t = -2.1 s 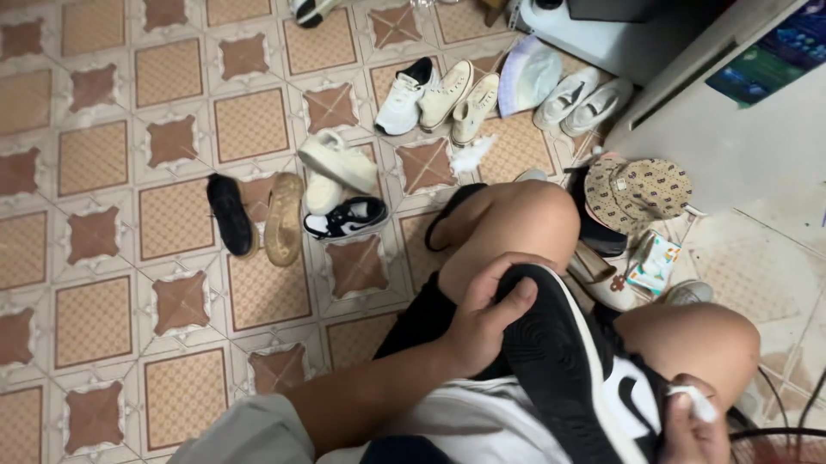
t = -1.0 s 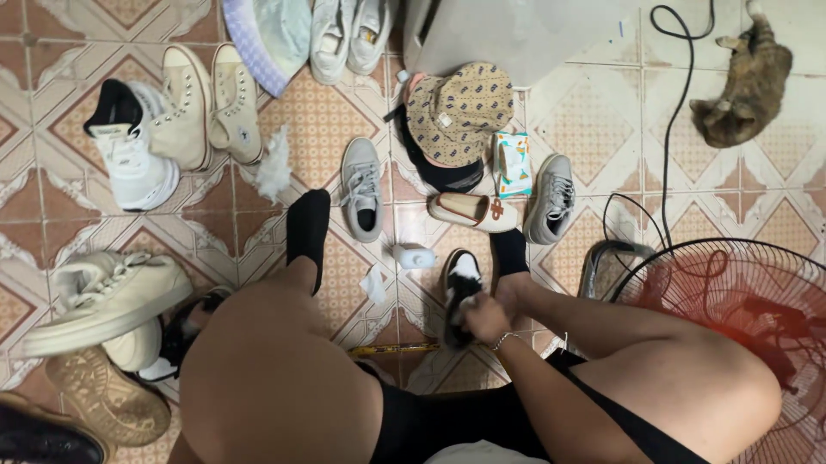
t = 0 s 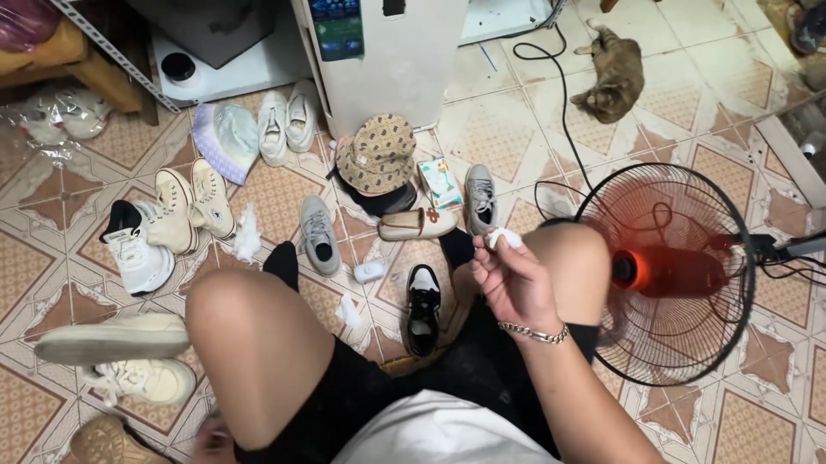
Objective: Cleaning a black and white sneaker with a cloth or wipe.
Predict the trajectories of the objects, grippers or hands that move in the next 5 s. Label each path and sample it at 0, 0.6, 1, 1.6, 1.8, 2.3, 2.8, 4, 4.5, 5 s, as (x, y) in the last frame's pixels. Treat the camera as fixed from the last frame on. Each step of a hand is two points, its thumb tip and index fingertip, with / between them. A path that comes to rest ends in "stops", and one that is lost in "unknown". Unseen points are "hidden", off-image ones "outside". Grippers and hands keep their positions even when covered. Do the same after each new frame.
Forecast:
black and white sneaker: (252, 383) (441, 367) (501, 313) (506, 286) (509, 285) (505, 298) (505, 296) (492, 301) (512, 308) (528, 304)
small white wipe: (505, 238) (604, 331) (598, 307) (573, 278) (571, 281) (526, 309) (516, 307) (511, 292) (636, 327) (612, 305)
left hand: (168, 440)/(156, 444) (479, 296)/(476, 275) (577, 270)/(586, 246) (578, 246)/(576, 229) (578, 247)/(577, 230) (572, 252)/(573, 227) (568, 233)/(574, 232) (566, 233)/(572, 229) (590, 289)/(617, 258) (591, 264)/(602, 261)
right hand: (504, 241)/(489, 234) (605, 345)/(603, 310) (594, 319)/(605, 300) (572, 284)/(581, 277) (572, 290)/(579, 282) (534, 313)/(535, 307) (525, 316)/(522, 305) (516, 290)/(519, 285) (635, 330)/(636, 317) (607, 312)/(619, 299)

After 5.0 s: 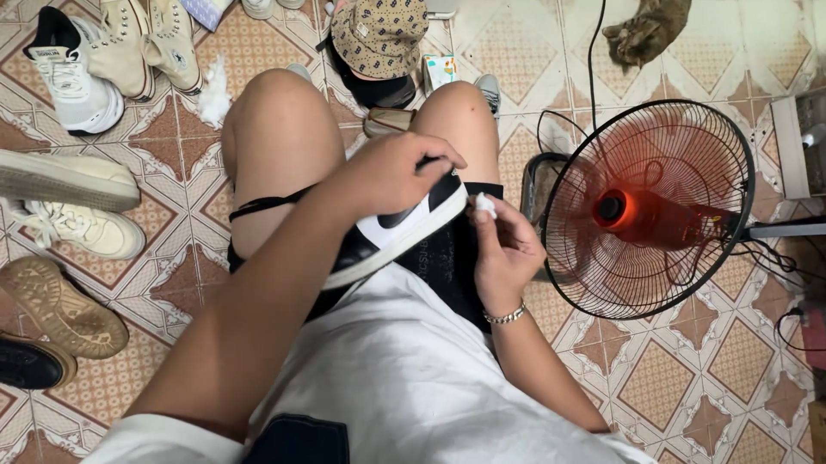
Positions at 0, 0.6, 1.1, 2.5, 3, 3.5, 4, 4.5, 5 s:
black and white sneaker: (398, 227) (390, 231) (389, 235) (390, 237) (392, 230) (392, 231) (391, 221) (380, 212) (418, 227)
small white wipe: (484, 204) (461, 196) (445, 212) (431, 226) (420, 233) (420, 233) (425, 228) (442, 213) (468, 256)
left hand: (448, 168)/(460, 163) (446, 166)/(456, 164) (450, 166)/(457, 166) (447, 160)/(459, 151) (451, 156)/(461, 148) (450, 153)/(459, 145) (439, 156)/(434, 123) (361, 285)/(337, 221) (405, 309)/(427, 264)
right hand: (481, 212)/(490, 196) (457, 198)/(458, 195) (448, 207)/(450, 201) (439, 224)/(435, 216) (418, 235)/(418, 230) (416, 239)/(412, 234) (426, 227)/(424, 221) (439, 215)/(442, 208) (465, 248)/(464, 246)

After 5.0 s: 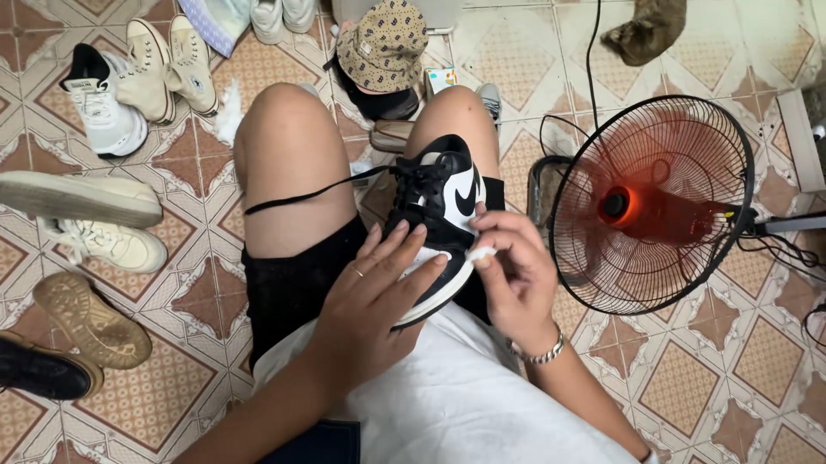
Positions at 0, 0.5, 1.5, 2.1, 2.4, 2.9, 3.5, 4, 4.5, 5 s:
black and white sneaker: (434, 226) (431, 229) (431, 233) (437, 230) (440, 224) (446, 222) (452, 219) (453, 221) (457, 222) (463, 225)
small white wipe: (481, 254) (478, 266) (483, 249) (478, 279) (483, 280) (480, 306) (501, 305) (500, 318) (496, 338) (521, 321)
left hand: (423, 305)/(443, 259) (415, 309)/(439, 262) (422, 310)/(439, 262) (422, 311)/(441, 264) (430, 316)/(450, 268) (442, 314)/(458, 265) (451, 307)/(477, 271) (461, 306)/(489, 264) (480, 307)/(478, 277) (484, 307)/(472, 316)
right hand: (478, 247)/(477, 245) (475, 255)/(473, 253) (478, 251)/(476, 249) (476, 264)/(476, 262) (480, 272)/(478, 270) (479, 292)/(480, 288) (495, 301)/(492, 297) (502, 306)/(499, 300) (500, 322)/(496, 315) (515, 320)/(512, 313)

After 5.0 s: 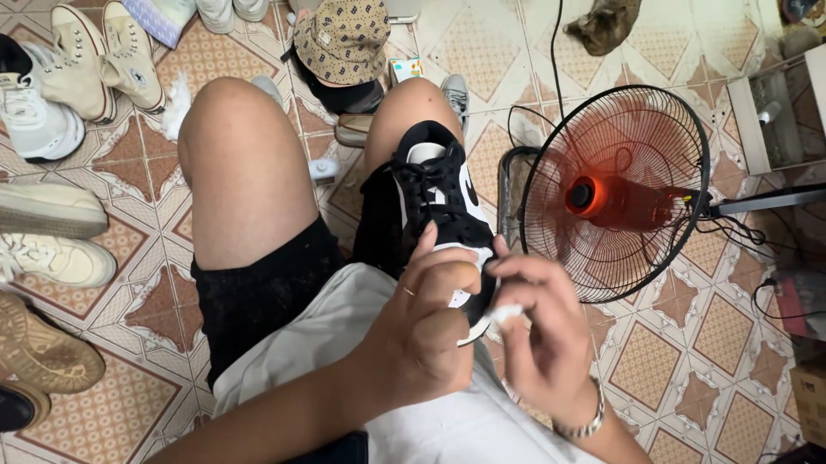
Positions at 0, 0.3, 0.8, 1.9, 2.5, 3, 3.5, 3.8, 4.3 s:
black and white sneaker: (441, 219) (447, 213) (445, 212) (450, 210) (450, 207) (454, 205) (449, 205) (449, 206) (467, 206)
small white wipe: (505, 313) (510, 316) (519, 304) (524, 304) (525, 304) (533, 290) (511, 307) (521, 296) (557, 283)
left hand: (467, 302)/(457, 314) (479, 311)/(464, 309) (471, 300)/(478, 305) (487, 297)/(476, 301) (502, 296)/(481, 297) (485, 299)/(477, 293) (501, 294)/(474, 296) (497, 292)/(475, 299) (515, 285)/(492, 288)
right hand: (499, 313)/(496, 306) (506, 308)/(502, 304) (517, 300)/(508, 297) (522, 302)/(513, 299) (519, 300)/(516, 296) (521, 288)/(517, 281) (514, 291)/(511, 287) (521, 283)/(518, 279) (544, 276)/(546, 272)

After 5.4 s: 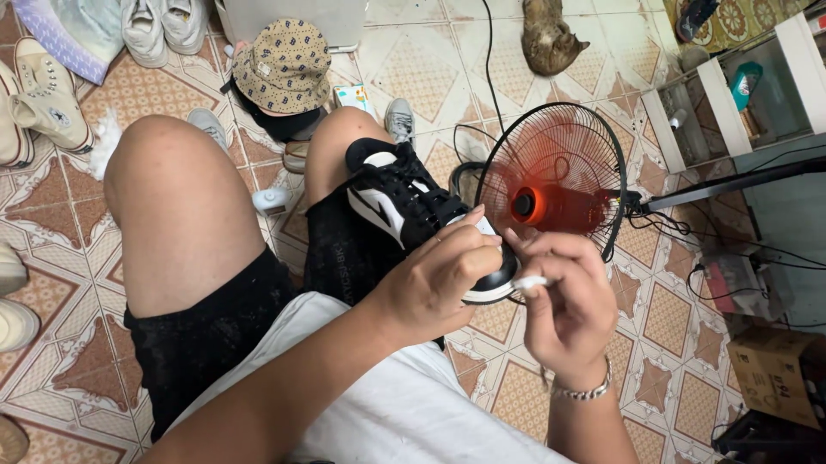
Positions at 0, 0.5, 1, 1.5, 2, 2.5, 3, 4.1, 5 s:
black and white sneaker: (426, 213) (458, 216) (339, 239) (317, 243) (320, 242) (321, 238) (322, 236) (315, 264) (383, 266)
small white wipe: (529, 282) (558, 264) (445, 214) (403, 217) (389, 238) (384, 238) (398, 226) (404, 216) (415, 338)
left hand: (488, 286)/(495, 262) (406, 222)/(403, 152) (316, 274)/(301, 191) (304, 274)/(276, 203) (304, 270)/(283, 204) (295, 275)/(284, 203) (299, 271)/(282, 201) (315, 310)/(256, 262) (395, 324)/(372, 270)
right hand: (520, 280)/(520, 276) (549, 259)/(548, 255) (439, 213)/(440, 210) (398, 223)/(395, 217) (392, 233)/(391, 230) (390, 236)/(386, 229) (393, 231)/(390, 227) (395, 218)/(400, 215) (410, 325)/(413, 318)

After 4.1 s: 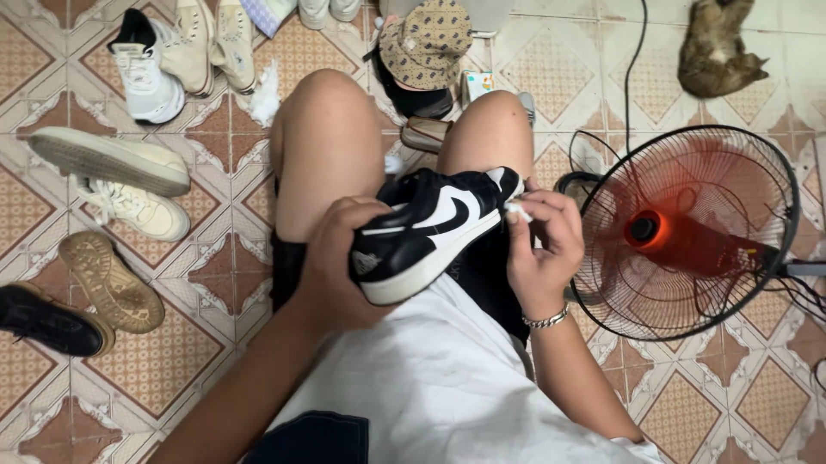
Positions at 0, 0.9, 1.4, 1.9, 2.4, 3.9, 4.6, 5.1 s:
black and white sneaker: (432, 229) (498, 248) (540, 247) (573, 240) (591, 211) (500, 255) (462, 262) (466, 260)
small white wipe: (518, 210) (508, 327) (597, 304) (612, 322) (615, 306) (612, 236) (544, 236) (540, 246)
left hand: (418, 271)/(387, 212) (490, 307)/(491, 247) (558, 300)/(563, 219) (576, 273)/(615, 190) (622, 266)/(670, 181) (397, 276)/(434, 262) (400, 274)/(398, 268) (487, 244)/(457, 245)
right hand: (508, 210)/(514, 208) (507, 313)/(510, 307) (586, 308)/(584, 299) (615, 307)/(617, 298) (635, 287)/(637, 284) (617, 238)/(609, 226) (543, 235)/(543, 237) (535, 250)/(540, 242)

